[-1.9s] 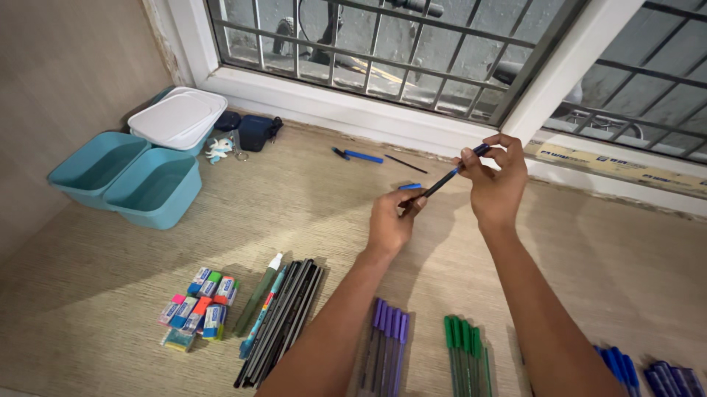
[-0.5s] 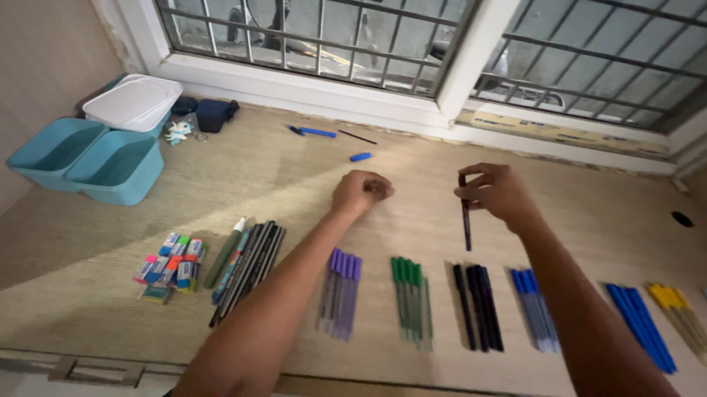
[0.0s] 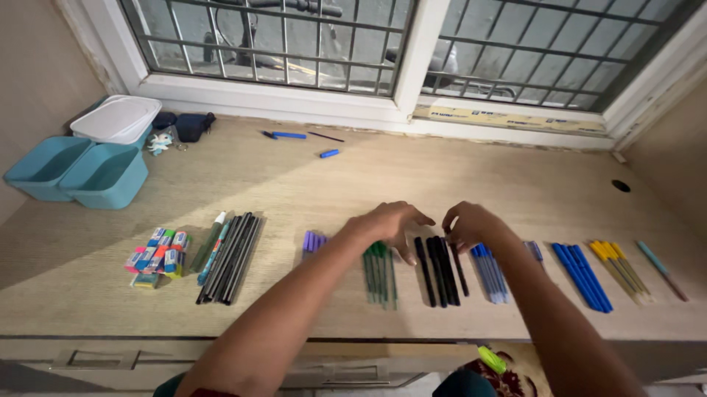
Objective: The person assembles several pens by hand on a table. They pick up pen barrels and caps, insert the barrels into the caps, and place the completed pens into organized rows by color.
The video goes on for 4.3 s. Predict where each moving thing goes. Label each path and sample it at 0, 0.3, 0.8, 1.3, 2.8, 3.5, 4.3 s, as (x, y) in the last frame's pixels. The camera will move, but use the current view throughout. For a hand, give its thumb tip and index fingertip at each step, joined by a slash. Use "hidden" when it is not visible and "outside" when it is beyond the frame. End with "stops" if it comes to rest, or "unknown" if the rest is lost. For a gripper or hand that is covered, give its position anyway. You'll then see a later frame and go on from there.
blue pen barrel: (289, 136) (289, 136) (289, 136) (289, 136) (289, 136) (298, 141) (321, 127)
dark pen grip tip: (270, 135) (270, 135) (270, 135) (270, 135) hidden hidden (289, 139)
blue pen cap: (329, 153) (329, 153) (329, 153) (329, 153) (316, 144) stops
left hand: (407, 267)/(432, 222) (418, 273)/(433, 230) (410, 243)/(427, 208) (328, 178)/(330, 171) (267, 131)/(268, 119) (277, 138)/(280, 135) (279, 140)/(281, 136)
right hand: (446, 240)/(442, 234) (457, 256)/(447, 240) (460, 226)/(450, 214) (398, 191)/(391, 188) (312, 144)/(307, 128) (309, 137)/(306, 135) (335, 130)/(333, 132)

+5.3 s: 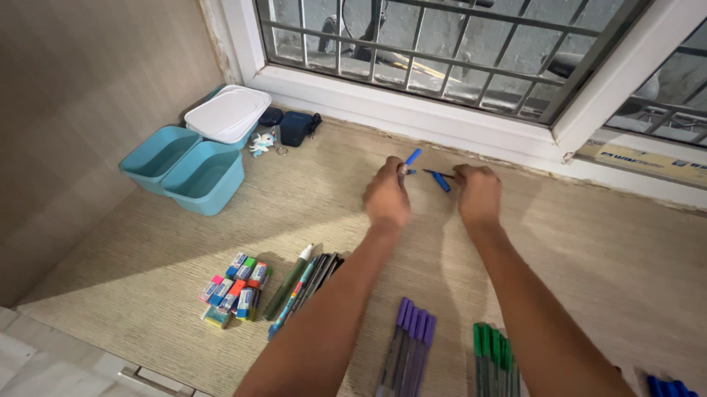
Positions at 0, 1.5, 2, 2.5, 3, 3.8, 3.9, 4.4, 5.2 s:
blue pen barrel: (411, 160) (402, 163) (399, 161) (438, 203) (439, 213) (448, 218) (447, 217) (447, 217) (451, 225)
thin dark ink refill: (441, 174) (408, 142) (406, 142) (453, 184) (457, 190) hidden hidden hidden hidden
dark pen grip tip: (410, 172) (430, 176) (445, 178) (465, 179) (492, 181) (474, 206) (473, 206) (466, 208) (467, 222)
left hand: (401, 170)/(401, 171) (397, 173)/(399, 163) (393, 171)/(394, 159) (429, 214)/(435, 201) (431, 221)/(434, 210) (428, 229)/(441, 213) (433, 226)/(440, 215) (428, 231)/(438, 215) (433, 234)/(444, 223)
right hand: (462, 175)/(456, 166) (434, 180)/(427, 168) (423, 182)/(411, 173) (489, 188)/(484, 179) (479, 191)/(484, 160) (455, 210)/(470, 210) (452, 205)/(473, 209) (467, 196)/(482, 205) (470, 221)/(479, 216)

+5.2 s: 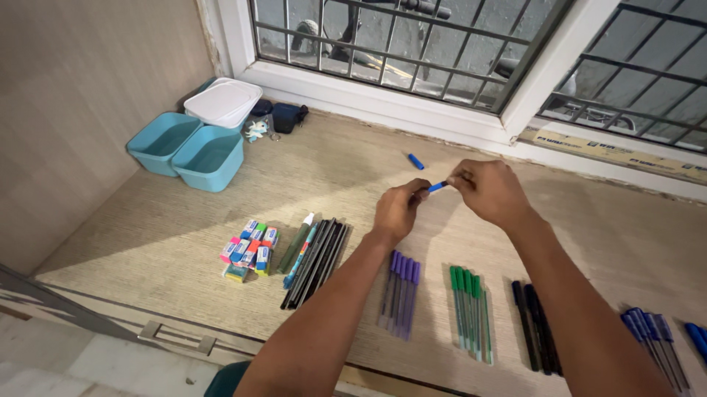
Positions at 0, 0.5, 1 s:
right hand: (449, 181)/(455, 178) (451, 181)/(464, 195) (452, 183)/(463, 197)

